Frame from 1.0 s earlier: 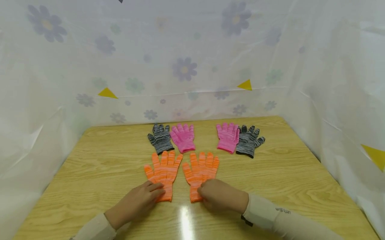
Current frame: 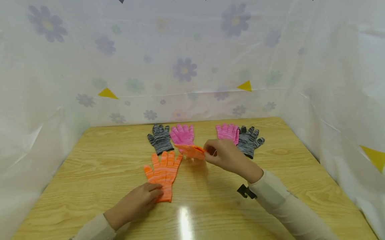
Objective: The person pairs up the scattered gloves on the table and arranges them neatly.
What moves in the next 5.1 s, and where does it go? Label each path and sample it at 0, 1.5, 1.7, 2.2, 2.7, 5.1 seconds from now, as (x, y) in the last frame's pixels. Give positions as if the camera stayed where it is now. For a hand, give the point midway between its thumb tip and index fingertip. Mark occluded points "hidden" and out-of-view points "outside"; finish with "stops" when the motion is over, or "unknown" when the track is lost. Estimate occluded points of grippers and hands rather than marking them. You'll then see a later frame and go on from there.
orange knit glove: (192, 152) (163, 169) (163, 169) (162, 171) stops
right hand: (206, 156) (169, 190) (169, 192) (170, 194) (170, 196) (184, 154)

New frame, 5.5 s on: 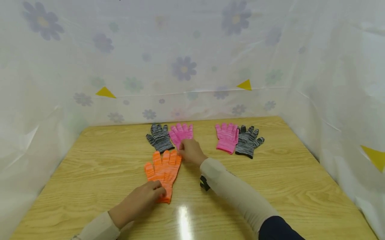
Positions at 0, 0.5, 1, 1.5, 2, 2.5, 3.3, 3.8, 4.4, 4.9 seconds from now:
right hand: (180, 151) (174, 151) (173, 151) (175, 153) (175, 152) (176, 151) (173, 148) (180, 152) (186, 156) (187, 156)

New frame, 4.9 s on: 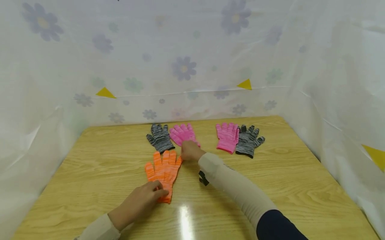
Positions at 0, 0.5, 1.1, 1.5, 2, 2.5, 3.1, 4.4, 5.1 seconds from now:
right hand: (187, 156) (178, 152) (158, 155) (156, 152) (158, 153) (156, 169) (152, 177) (164, 177) (166, 173)

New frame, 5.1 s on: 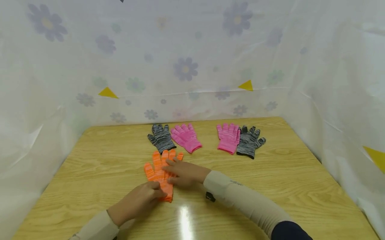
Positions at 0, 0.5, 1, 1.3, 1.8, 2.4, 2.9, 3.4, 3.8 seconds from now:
gray and black striped glove: (161, 139) (161, 139) (161, 139) (161, 139) (164, 139) (163, 138) (162, 134) (162, 123) hidden
left hand: (166, 198) (157, 169) (154, 143) (156, 139) (161, 142) (163, 143) (159, 135) (157, 121) unknown
right hand: (167, 173) (193, 158) (225, 157) (232, 160) (236, 165) stops

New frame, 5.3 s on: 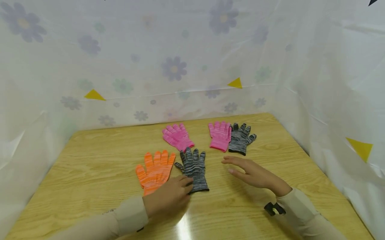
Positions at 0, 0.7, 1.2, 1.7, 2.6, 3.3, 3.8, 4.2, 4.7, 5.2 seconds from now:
right hand: (227, 166) (211, 166) (196, 169) (197, 169) (185, 162) (185, 169) (182, 167) (179, 165) (194, 163) (197, 160)

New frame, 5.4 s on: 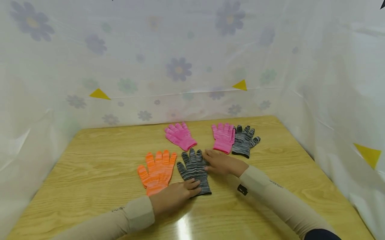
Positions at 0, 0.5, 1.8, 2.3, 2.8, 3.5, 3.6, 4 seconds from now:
gray and black striped glove: (244, 141) (244, 141) (244, 141) (245, 141) (242, 148) (229, 168) stops
right hand: (204, 162) (208, 165) (240, 143) (240, 144) (244, 145) (240, 165) (241, 168) (229, 161)

